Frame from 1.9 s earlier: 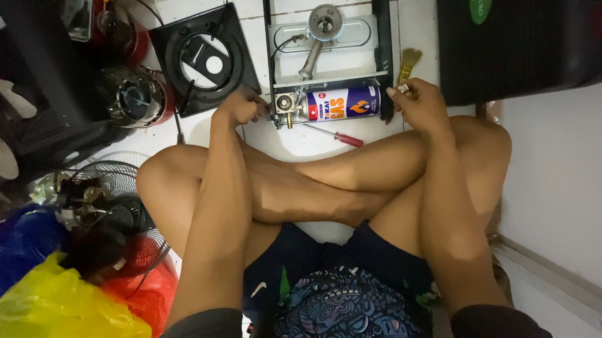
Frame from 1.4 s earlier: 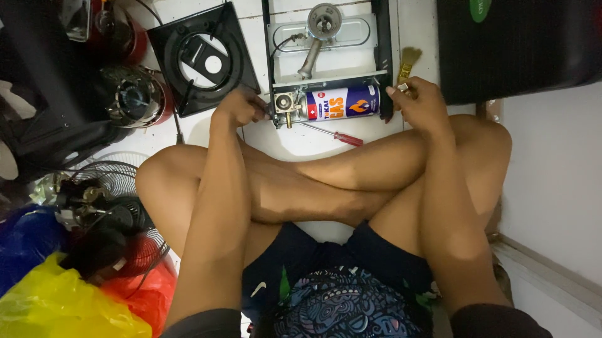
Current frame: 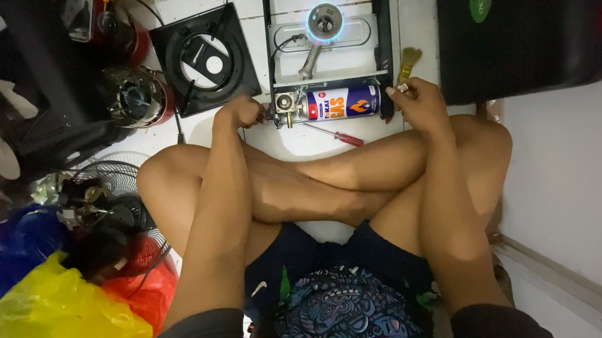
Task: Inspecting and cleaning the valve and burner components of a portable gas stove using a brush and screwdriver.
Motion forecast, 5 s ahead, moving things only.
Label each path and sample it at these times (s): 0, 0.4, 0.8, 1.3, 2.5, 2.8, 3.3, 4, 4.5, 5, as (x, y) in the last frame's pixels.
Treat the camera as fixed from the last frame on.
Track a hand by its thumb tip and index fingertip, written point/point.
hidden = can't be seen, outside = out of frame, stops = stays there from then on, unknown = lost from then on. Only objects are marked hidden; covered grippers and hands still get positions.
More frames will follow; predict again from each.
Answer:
yellow lighter with metal top: (405, 90) (405, 92) (405, 91) (405, 90) (360, 71) (351, 42) (501, 143) (420, 87) stops
right hand: (394, 91)/(398, 91) (394, 91)/(398, 91) (393, 91)/(397, 93) (394, 91)/(397, 92) (357, 73)/(366, 73) (349, 49)/(362, 49) (482, 154)/(488, 139) (412, 97)/(416, 97) (396, 90)/(408, 81) (407, 89)/(411, 80)

